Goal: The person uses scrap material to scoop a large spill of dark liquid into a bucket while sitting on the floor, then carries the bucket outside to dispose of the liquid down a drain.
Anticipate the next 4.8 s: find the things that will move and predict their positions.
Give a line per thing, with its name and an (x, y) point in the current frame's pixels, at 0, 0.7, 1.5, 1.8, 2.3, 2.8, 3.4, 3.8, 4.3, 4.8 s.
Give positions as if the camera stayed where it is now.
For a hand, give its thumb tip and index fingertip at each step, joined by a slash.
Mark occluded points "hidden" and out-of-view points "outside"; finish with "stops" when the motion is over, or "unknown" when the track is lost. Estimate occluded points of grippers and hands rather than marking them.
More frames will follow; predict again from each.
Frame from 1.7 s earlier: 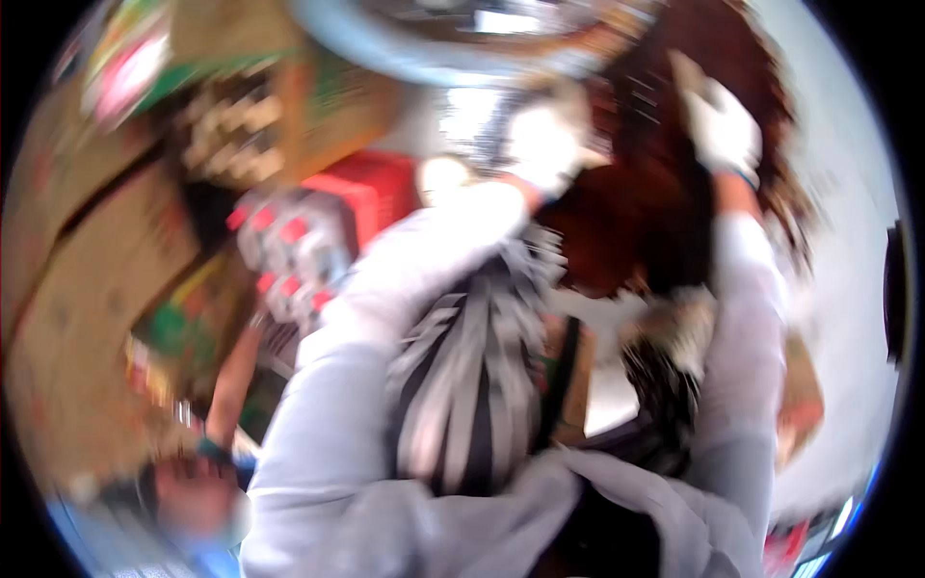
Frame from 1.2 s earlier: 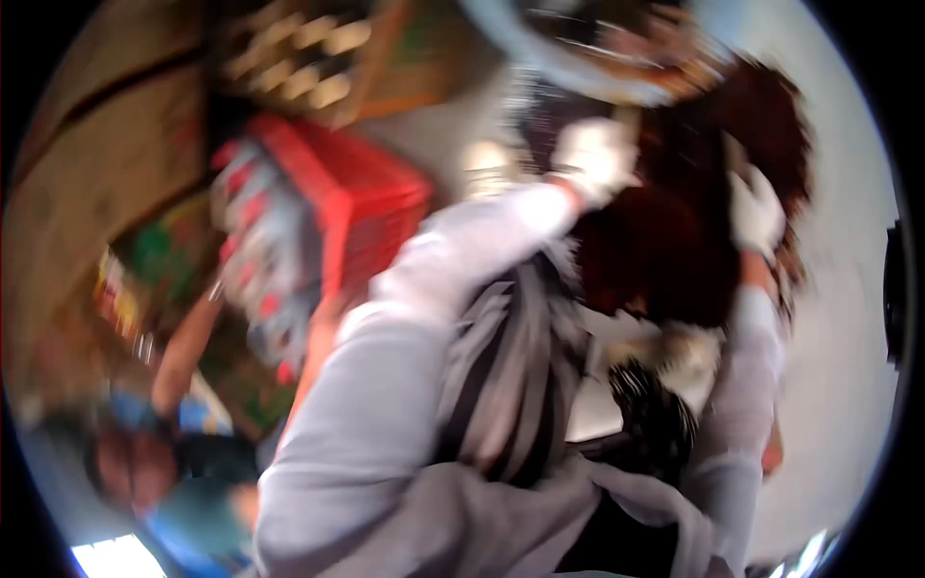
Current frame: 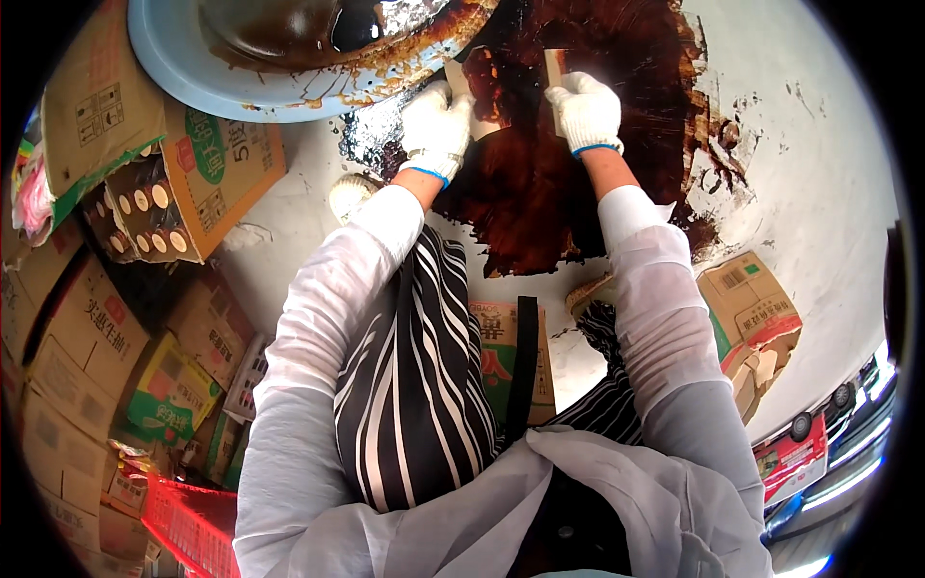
stained cardboard scrap with a tab: (473, 95) (471, 91) (496, 82) (393, 11) (353, 17) (448, 133) (457, 105) (459, 106) (383, 15) (343, 15)
rectangular stained cardboard scrap: (555, 84) (560, 85) (543, 81) (468, 18) (488, 14) (542, 83) (535, 118) (494, 116) (462, 24) (567, 63)
left hand: (468, 98)/(453, 96) (464, 97)/(453, 100) (500, 98)/(485, 92) (388, 9)/outside (362, 29)/(350, 13) (436, 137)/(432, 128) (447, 113)/(439, 108) (459, 114)/(452, 107) (386, 14)/outside (325, 26)/(312, 10)
right hand: (550, 91)/(562, 83) (573, 85)/(580, 80) (554, 85)/(560, 77) outside (495, 9)/outside (554, 89)/(560, 78) (541, 124)/(553, 120) (499, 118)/(510, 111) outside/(500, 10) (570, 71)/(583, 86)

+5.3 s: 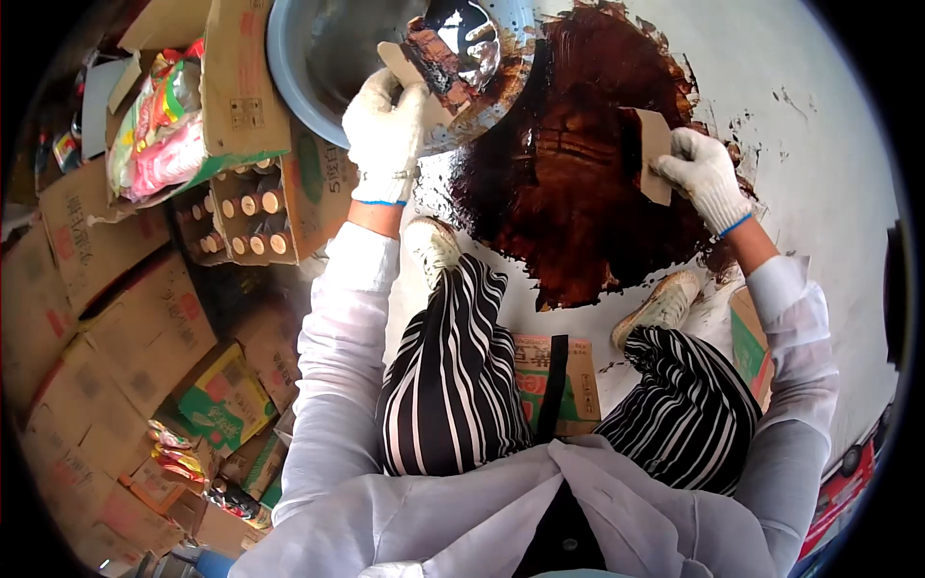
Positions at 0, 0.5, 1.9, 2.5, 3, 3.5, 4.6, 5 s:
light blue plastic basin: (397, 43) (397, 43) (397, 43) (405, 44) (438, 53) (488, 68) (460, 54) (448, 81)
stained cardboard scrap with a tab: (429, 75) (627, 67) hidden hidden hidden hidden hidden hidden
rectangular stained cardboard scrap: (647, 155) (646, 210) (664, 216) (648, 211) (661, 195) (662, 180) (702, 201) (787, 236)
left hand: (417, 88)/(408, 74) (608, 69)/(606, 56) (277, 150)/(259, 151) (342, 111)/(331, 115) (355, 126)/(335, 109) (348, 157)/(340, 135) (316, 165)/(293, 136) (341, 161)/(331, 153)
right hand: (661, 163)/(664, 157) (654, 222)/(652, 217) (670, 222)/(670, 223) (657, 218)/(659, 223) (669, 198)/(665, 195) (675, 188)/(672, 185) (708, 209)/(704, 199) (798, 266)/(796, 233)

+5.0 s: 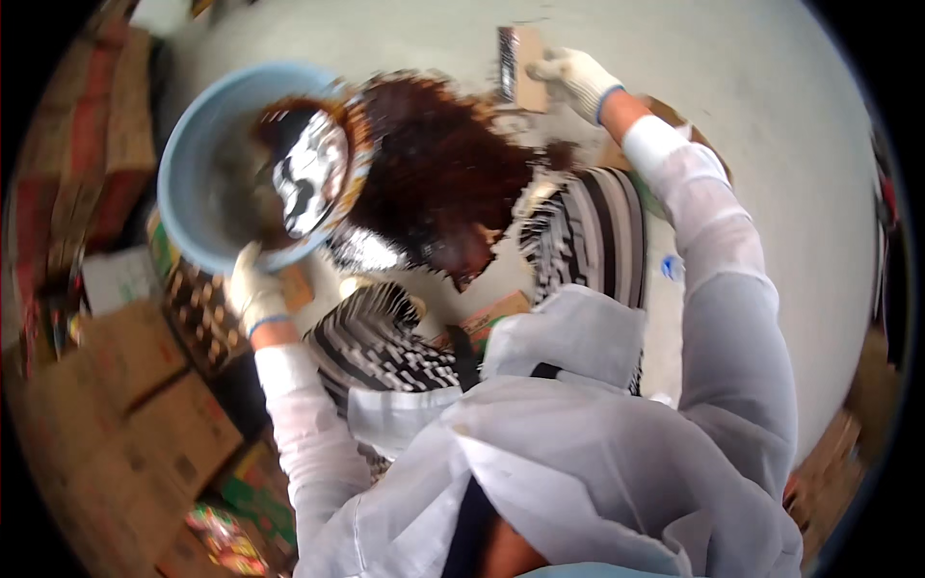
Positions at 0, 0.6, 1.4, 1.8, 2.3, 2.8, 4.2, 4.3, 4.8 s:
light blue plastic basin: (266, 168) (296, 159) (298, 147) (290, 101) (208, 26) hidden hidden hidden hidden
rectangular stained cardboard scrap: (522, 68) (713, 138) hidden hidden hidden hidden hidden hidden hidden
left hand: (257, 237)/(255, 239) (272, 230)/(266, 231) (273, 237)/(261, 234) (263, 202)/(252, 199) (157, 142)/(149, 143) unknown
right hand: (538, 71)/(540, 60) (725, 144)/(724, 137) (543, 205)/(542, 203) (532, 190)/(538, 186) (569, 196)/(570, 182) (701, 424)/(701, 412) outside outside/(365, 576) outside

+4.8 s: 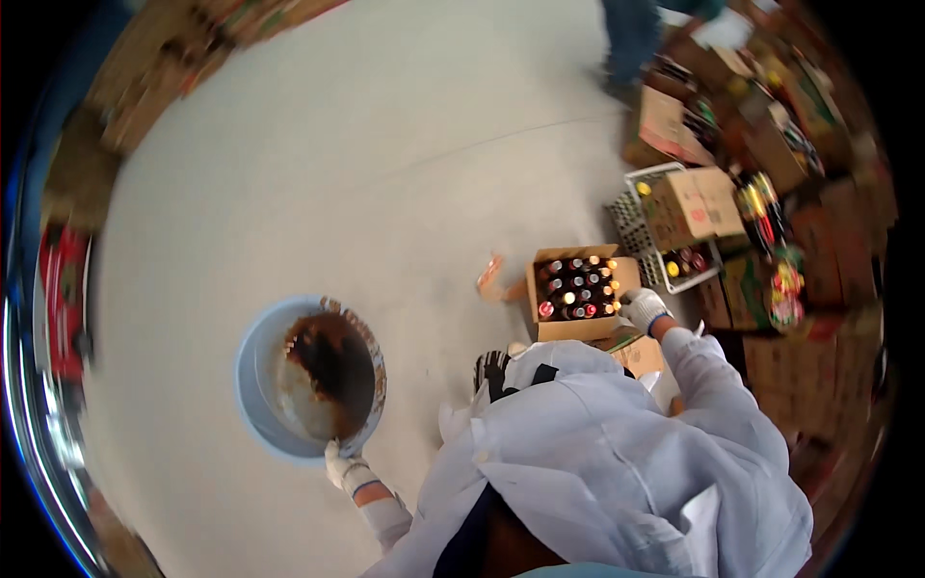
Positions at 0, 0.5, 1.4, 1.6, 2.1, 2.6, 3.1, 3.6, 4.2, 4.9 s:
light blue plastic basin: (311, 379) (299, 212) (363, 39) (378, 24) outside outside outside outside outside outside
left hand: (329, 440)/(331, 439) (283, 263)/(286, 263) (333, 66)/(332, 69) (351, 47)/(349, 49) outside outside outside outside outside outside
right hand: (621, 311)/(625, 304) (562, 209)/(570, 203) (551, 123)/(561, 126) (543, 67)/(552, 70) (533, 114)/(543, 124) outside outside outside outside outside

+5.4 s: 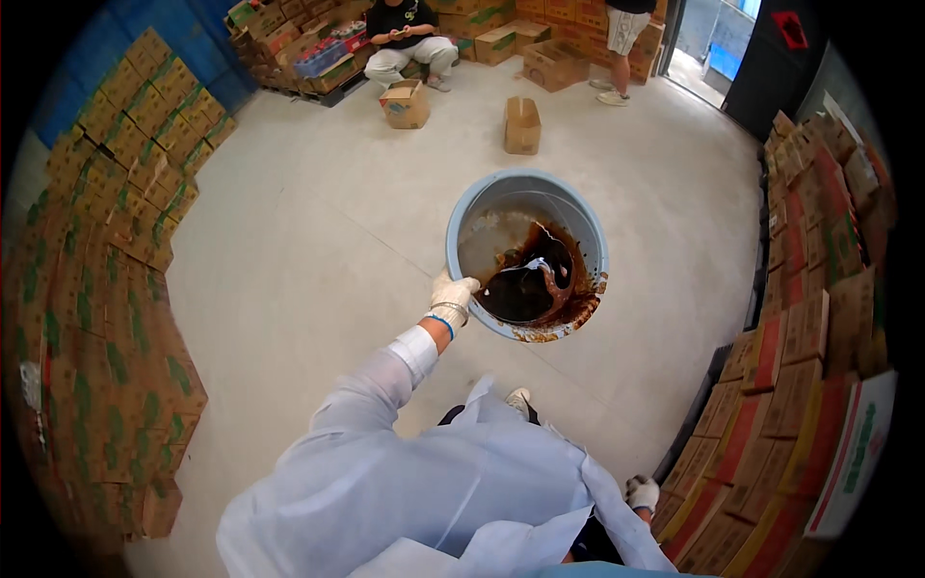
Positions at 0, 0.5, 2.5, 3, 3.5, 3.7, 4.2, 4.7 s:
light blue plastic basin: (526, 256) (552, 236) (706, 82) (713, 67) (719, 55) (719, 51) (721, 44) (731, 56)
left hand: (475, 283)/(468, 264) (502, 262)/(490, 248) (691, 78)/(684, 74) (702, 63)/(695, 59) (706, 48)/(702, 46) (708, 45)/(703, 42) (709, 38)/(706, 36) (718, 47)/(715, 45)
right hand: (630, 481)/(633, 476) (581, 553)/(582, 551) (749, 244)/(748, 252) (779, 126)/(782, 130) (775, 95)/(781, 101) (777, 94)/(786, 100) (769, 83)/(782, 92) (772, 94)/(778, 100)

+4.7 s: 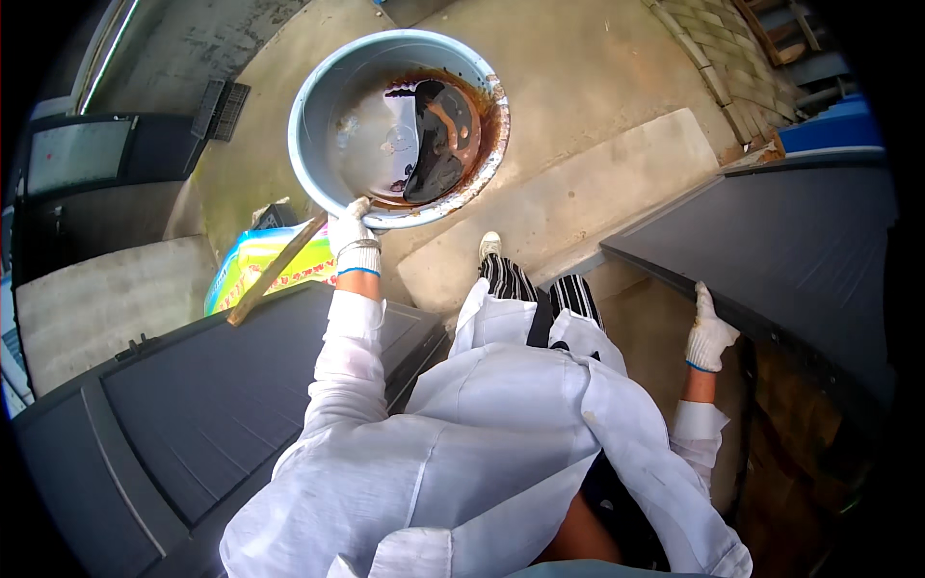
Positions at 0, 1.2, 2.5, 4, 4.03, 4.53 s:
light blue plastic basin: (399, 129) (301, 60) (189, 98) (134, 195) (132, 198) (124, 218)
left hand: (359, 203)/(343, 194) (304, 97)/(296, 101) (181, 122)/(185, 132) (133, 215)/(136, 216) (131, 218)/(134, 219) (125, 231)/(129, 232)
right hand: (705, 287)/(727, 287) (324, 84)/(324, 103) (209, 87)/(213, 92) (142, 175)/(146, 176) (140, 178)/(144, 179) (130, 195)/(132, 196)

